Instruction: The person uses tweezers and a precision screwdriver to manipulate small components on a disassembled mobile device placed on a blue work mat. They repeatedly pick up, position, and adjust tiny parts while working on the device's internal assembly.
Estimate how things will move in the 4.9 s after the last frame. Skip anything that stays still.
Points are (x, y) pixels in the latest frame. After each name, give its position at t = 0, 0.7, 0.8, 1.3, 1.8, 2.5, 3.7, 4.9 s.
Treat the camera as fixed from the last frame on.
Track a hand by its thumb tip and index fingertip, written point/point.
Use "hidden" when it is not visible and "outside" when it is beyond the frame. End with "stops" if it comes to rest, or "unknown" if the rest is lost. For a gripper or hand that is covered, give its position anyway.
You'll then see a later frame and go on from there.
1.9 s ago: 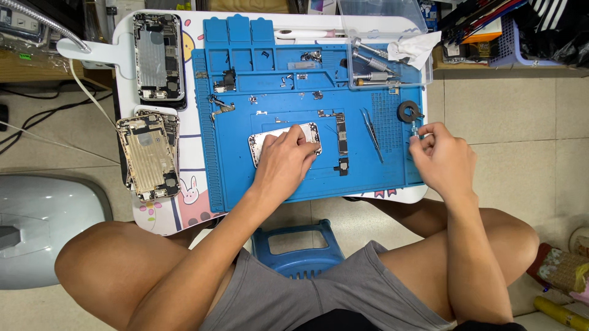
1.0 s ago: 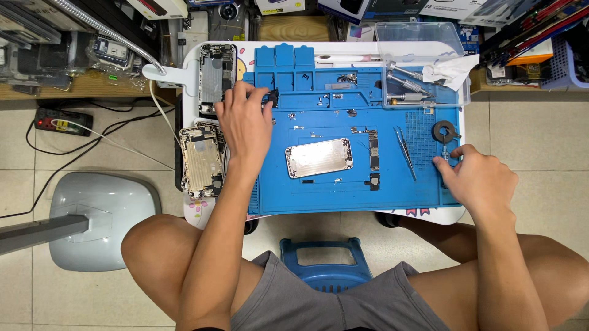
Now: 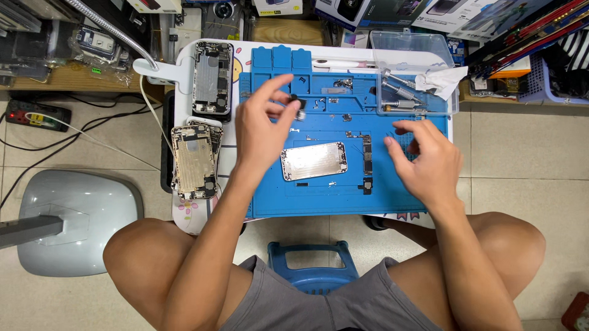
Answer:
small black speaker module: (296, 103) (337, 149) stops
left hand: (293, 106)/(292, 82) (335, 154)/(340, 143) (335, 154)/(340, 143) stops
right hand: (389, 137)/(394, 124) (349, 147)/(343, 141) (349, 148)/(344, 143) (350, 152)/(345, 147) (347, 150)/(344, 149) (345, 148)/(344, 148) (345, 153)/(343, 150) (354, 153)/(347, 145)

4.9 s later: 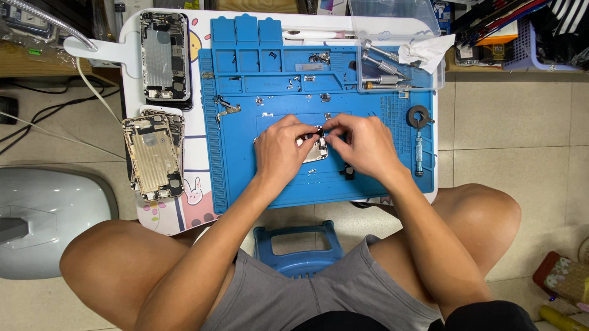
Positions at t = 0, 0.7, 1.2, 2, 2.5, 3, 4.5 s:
right hand: (334, 139)/(326, 130) (332, 142)/(329, 141) stops

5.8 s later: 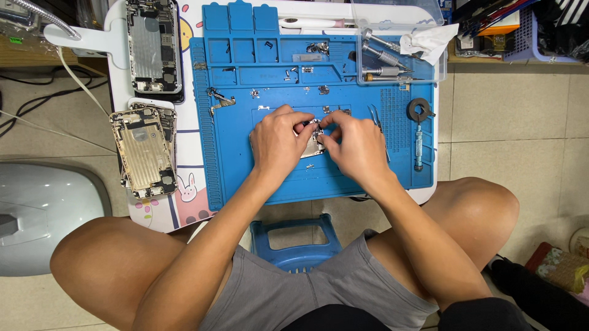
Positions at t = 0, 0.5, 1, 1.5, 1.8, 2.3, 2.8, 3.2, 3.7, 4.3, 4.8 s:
left hand: (309, 127)/(312, 118) (310, 128)/(313, 120) (302, 129)/(305, 123) (301, 126)/(304, 123) (301, 125)/(305, 124) (301, 128)/(304, 122) (296, 128)/(302, 122) (298, 130)/(301, 117) (297, 129)/(304, 123) (298, 128)/(304, 122) (305, 131)/(308, 121)
right hand: (324, 137)/(323, 126) (327, 138)/(319, 130) (326, 137)/(320, 129) (327, 138)/(320, 127) (326, 138)/(321, 128) (323, 138)/(313, 132) (322, 140)/(312, 137) (322, 137)/(312, 132) (323, 138)/(312, 137) (323, 137)/(319, 130) (323, 138)/(321, 131)

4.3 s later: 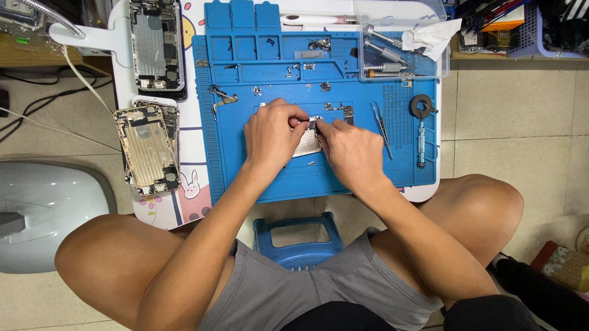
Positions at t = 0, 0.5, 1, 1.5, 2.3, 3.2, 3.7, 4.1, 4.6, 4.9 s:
left hand: (300, 125)/(306, 119) (307, 128)/(310, 118) (314, 146)/(307, 128) (313, 145)/(305, 129) (313, 147)/(309, 128) (314, 147)/(312, 126) (314, 147)/(312, 128) (311, 147)/(311, 128) (306, 160)/(309, 140) (307, 158)/(309, 140)

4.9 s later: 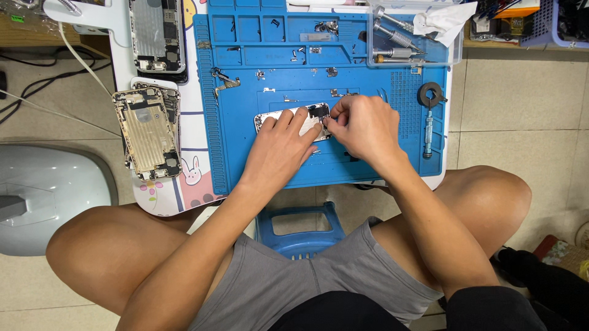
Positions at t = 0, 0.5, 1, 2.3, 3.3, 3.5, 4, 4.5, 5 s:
left hand: (314, 146)/(316, 127) (310, 140)/(318, 125) (308, 142)/(313, 125) (308, 141)/(315, 121) (311, 143)/(309, 116) stops
right hand: (330, 119)/(336, 122) (327, 121)/(336, 122) (327, 118)/(338, 119) (335, 113)/(337, 124) (334, 108)/(338, 127) (336, 107)/(339, 125) (338, 116)/(340, 128) (333, 116)/(328, 112) (333, 121)/(329, 111)

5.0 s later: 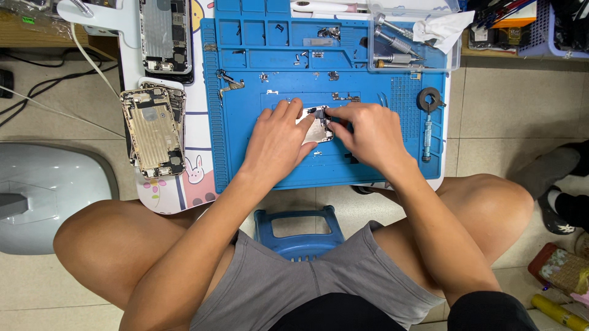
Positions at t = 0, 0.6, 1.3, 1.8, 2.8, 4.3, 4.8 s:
light blue precision screwdriver: (427, 138) (427, 138) (427, 138) (428, 140) (419, 135) (414, 112) (400, 122)
left hand: (312, 143)/(312, 116) (305, 143)/(307, 122) (282, 131)/(281, 134) (276, 140)/(273, 140) (315, 159)/(311, 165) (324, 122)/(330, 128) (323, 121)/(336, 124)
right hand: (334, 122)/(330, 113) (397, 108)/(397, 108) (440, 127)/(443, 130) (427, 133)/(433, 141) (412, 138)/(423, 137) (394, 108)/(397, 99) (375, 120)/(377, 116)

